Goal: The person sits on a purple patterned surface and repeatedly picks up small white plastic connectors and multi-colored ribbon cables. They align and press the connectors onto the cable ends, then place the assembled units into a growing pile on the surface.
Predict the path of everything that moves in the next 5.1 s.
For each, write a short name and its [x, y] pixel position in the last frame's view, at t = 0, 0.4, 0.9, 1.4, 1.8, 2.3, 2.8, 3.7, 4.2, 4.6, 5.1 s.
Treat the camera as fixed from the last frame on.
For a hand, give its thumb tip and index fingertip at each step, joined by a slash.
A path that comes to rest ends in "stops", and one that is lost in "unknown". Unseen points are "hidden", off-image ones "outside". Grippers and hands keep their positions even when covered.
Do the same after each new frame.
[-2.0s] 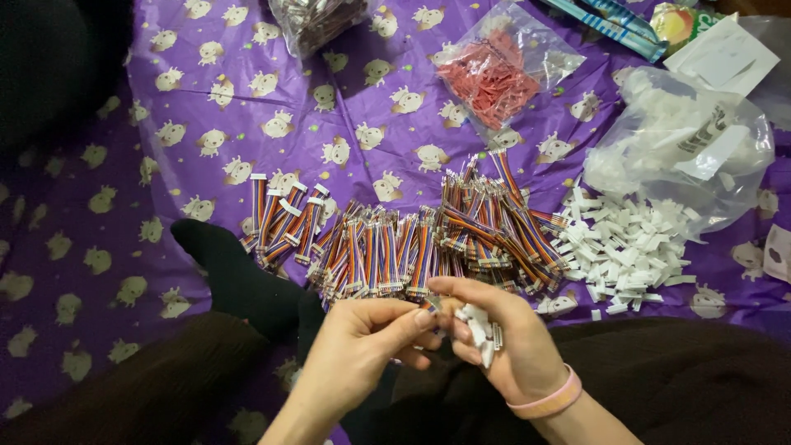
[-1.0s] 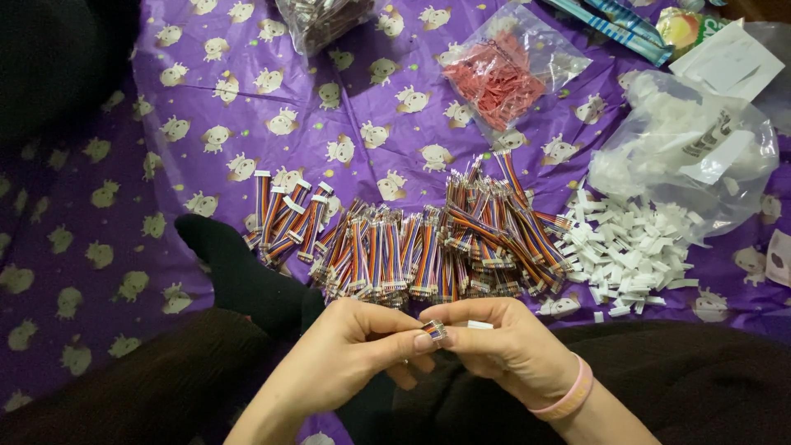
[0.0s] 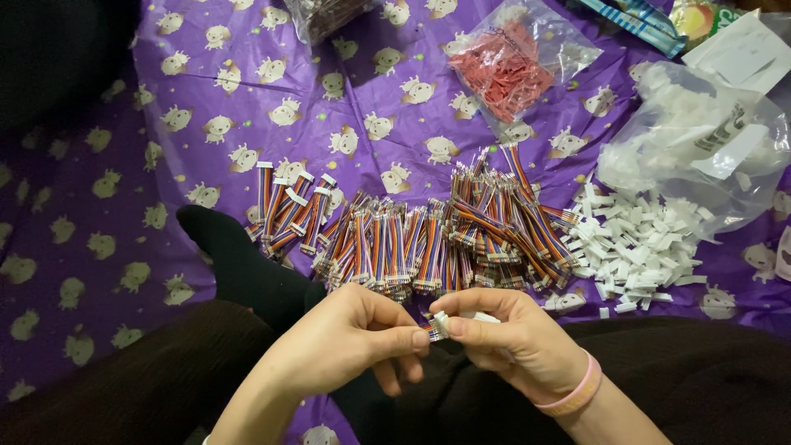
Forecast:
multi-colored ribbon cable: [428, 331] [424, 331] [427, 323] [423, 330] [424, 335] [431, 326] [429, 329] [428, 322] [417, 322] [270, 207] [266, 196]
small white plastic connector: [441, 324] [439, 328] [439, 322] [441, 324] [441, 331] [444, 319] [441, 326] [444, 319] [445, 317] [367, 253] [265, 166]
left hand: [433, 339]/[423, 366] [430, 343]/[419, 365] [432, 338]/[423, 368] [428, 310]/[421, 348] [426, 317]/[419, 356] [430, 325]/[410, 369] [430, 331]/[415, 367] [427, 329]/[404, 345] [437, 321]/[415, 348] [292, 215]/[280, 192] [355, 281]/[355, 279]
right hand: [446, 324]/[433, 313] [445, 327]/[436, 319] [441, 327]/[435, 316] [444, 325]/[436, 316] [443, 330]/[431, 326] [445, 319]/[441, 312] [439, 327]/[434, 320] [443, 320]/[436, 312] [446, 319]/[440, 309] [479, 277]/[454, 290] [467, 286]/[445, 285]

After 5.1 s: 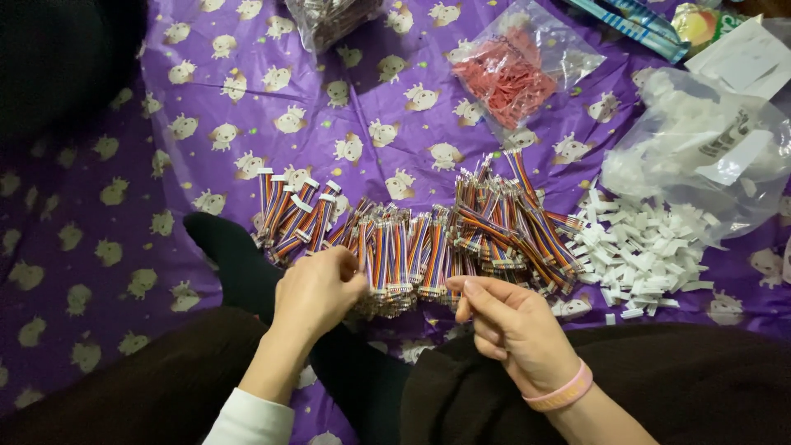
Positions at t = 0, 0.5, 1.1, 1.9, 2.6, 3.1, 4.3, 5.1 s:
multi-colored ribbon cable: hidden hidden [413, 283] [426, 368] [453, 324] [448, 338] [438, 351] [424, 353]
handful of white plastic connectors: hidden hidden [468, 331] hidden hidden [482, 334] [485, 355] [478, 327]
left hand: [356, 282]/[356, 280] [433, 317]/[442, 288] [432, 306]/[449, 302] [454, 334]/[461, 351] [453, 321]/[467, 329] [444, 347]/[462, 349] [434, 356]/[443, 366] [425, 360]/[419, 381]
right hand: [466, 286]/[444, 286] [436, 306]/[454, 338] [425, 326]/[426, 343] [447, 311]/[433, 312] [453, 298]/[446, 304] [452, 311]/[432, 278] [440, 331]/[427, 335] [445, 349]/[437, 336]

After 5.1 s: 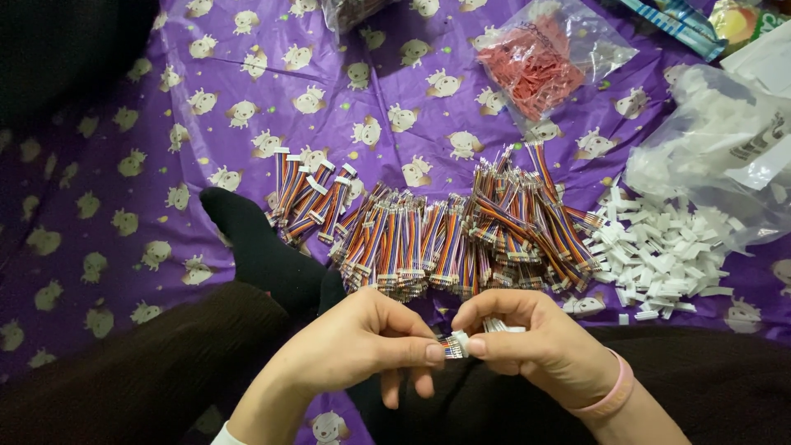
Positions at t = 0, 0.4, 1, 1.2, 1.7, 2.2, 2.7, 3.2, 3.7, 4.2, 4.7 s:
multi-colored ribbon cable: [445, 349] [440, 343] [435, 344] [434, 344] [435, 336] [434, 326] [433, 333] [443, 333] [444, 326] stops
small white plastic connector: [460, 344] [454, 338] [449, 342] [447, 343] [449, 334] [446, 324] [458, 323] [457, 329] [456, 322] [451, 329] [451, 328]
left hand: [448, 356]/[440, 377] [442, 349]/[431, 370] [439, 356]/[428, 374] [440, 357]/[431, 376] [439, 346]/[423, 366] [446, 340]/[441, 363] [438, 318]/[433, 350] [437, 320]/[431, 347] [448, 338]/[419, 378] [437, 335]/[415, 365] [441, 334]/[418, 360]
right hand: [466, 346]/[457, 332] [459, 340]/[443, 330] [451, 347]/[442, 338] [451, 345]/[442, 335] [454, 334]/[448, 331] [447, 328]/[440, 317] [457, 323]/[451, 318] [458, 327]/[452, 321] [458, 322]/[451, 313] [451, 330]/[446, 321] [450, 330]/[445, 319]

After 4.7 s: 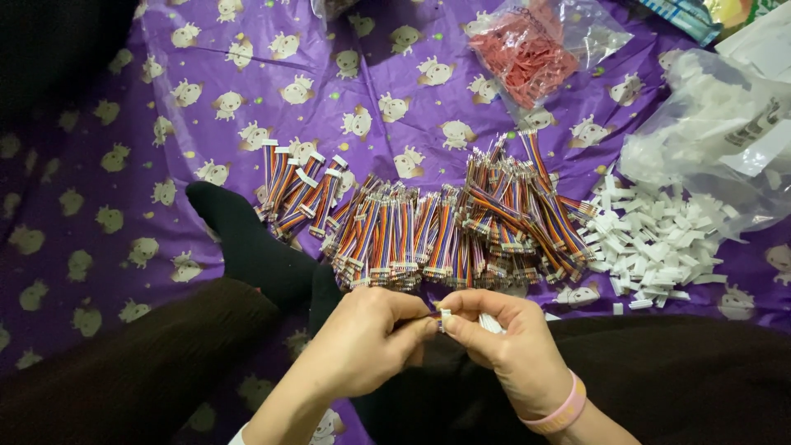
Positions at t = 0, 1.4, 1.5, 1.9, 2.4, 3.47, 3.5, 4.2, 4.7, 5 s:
multi-colored ribbon cable: [431, 316] [292, 178] stops
multi-colored ribbon cable: hidden [424, 240] [451, 280] [441, 277] [418, 309] [429, 364] [431, 361] [445, 292] [451, 331] [448, 332]
handful of white plastic connectors: [491, 324] [482, 331] [481, 332] [475, 340] [466, 350] hidden hidden [491, 314] [487, 333] [480, 327]
small white plastic connector: [445, 320] [303, 150] stops
left hand: [435, 327]/[412, 353] [410, 242]/[401, 266] [458, 286]/[433, 300] [456, 309]/[477, 303] [414, 276]/[436, 272] [468, 325]/[476, 349] [467, 325]/[475, 348] [447, 300]/[455, 316] [453, 345]/[456, 358] [452, 344]/[455, 357]
right hand: [444, 322]/[439, 311] [453, 290]/[430, 288] [455, 279]/[450, 310] [439, 324]/[446, 352] [420, 350]/[438, 372] [450, 310]/[444, 311] [449, 309]/[445, 311] [476, 275]/[451, 258] [456, 304]/[448, 300] [459, 310]/[441, 291]

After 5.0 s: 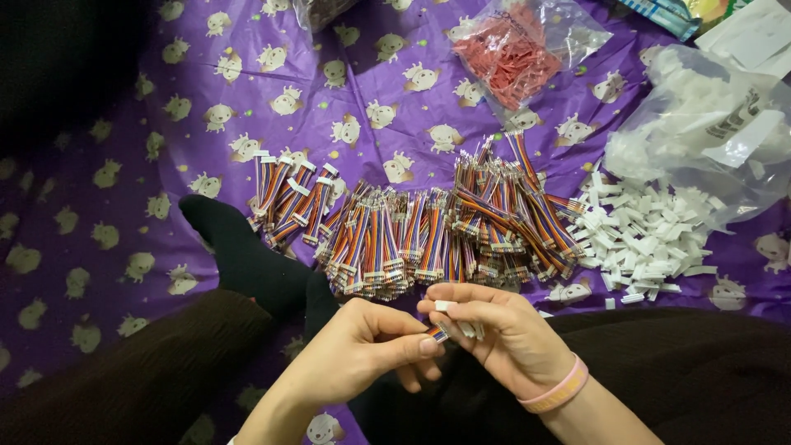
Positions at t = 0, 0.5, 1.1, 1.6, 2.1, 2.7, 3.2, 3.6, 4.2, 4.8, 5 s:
multi-colored ribbon cable: [435, 335] [430, 339] [426, 360] [415, 347] [415, 344] [409, 339] [407, 338] [409, 331] stops
small white plastic connector: [444, 305] [425, 319] [428, 344] [436, 338] [433, 335] [427, 334] [423, 336] [428, 328] stops
left hand: [439, 347]/[443, 360] [432, 351]/[444, 361] [430, 372]/[436, 387] [418, 361]/[419, 379] [418, 356]/[418, 378] [418, 350]/[409, 370] [414, 347]/[401, 377] [416, 331]/[397, 362] [416, 337]/[396, 364] [416, 328]/[395, 356] [417, 334]/[399, 365]
right hand: [448, 313]/[431, 295] [433, 314]/[425, 310] [434, 354]/[425, 350] [443, 337]/[428, 331] [441, 336]/[426, 330] [433, 335]/[421, 328] [423, 340]/[419, 330] [429, 326]/[427, 323] [427, 324]/[424, 321] [427, 325]/[423, 316] [428, 331]/[422, 321]

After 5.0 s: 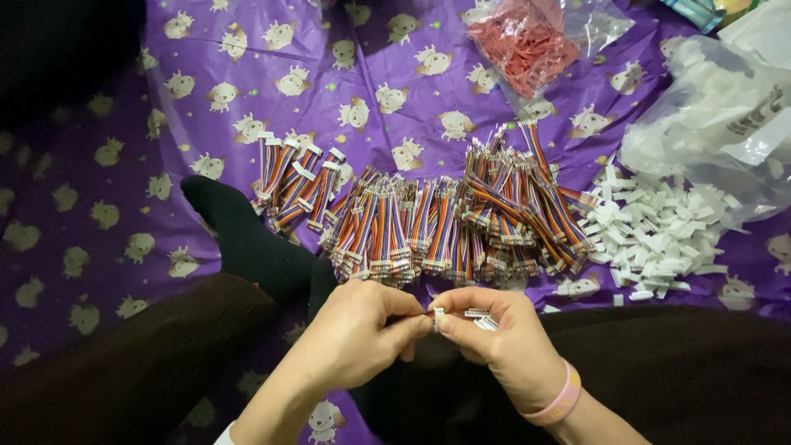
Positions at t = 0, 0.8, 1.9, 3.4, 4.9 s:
multi-colored ribbon cable: [423, 318] [271, 164] stops
multi-colored ribbon cable: hidden hidden [427, 278] [424, 364] [429, 293]
small white plastic connector: [439, 319] [294, 142] stops
left hand: [428, 325]/[409, 356] [391, 251]/[370, 258] [441, 302]/[461, 301] [457, 327]/[477, 337] [429, 300]/[438, 314]
right hand: [438, 322]/[432, 311] [459, 281]/[440, 289] [427, 319]/[439, 357] [454, 298]/[441, 315] [467, 280]/[442, 272]

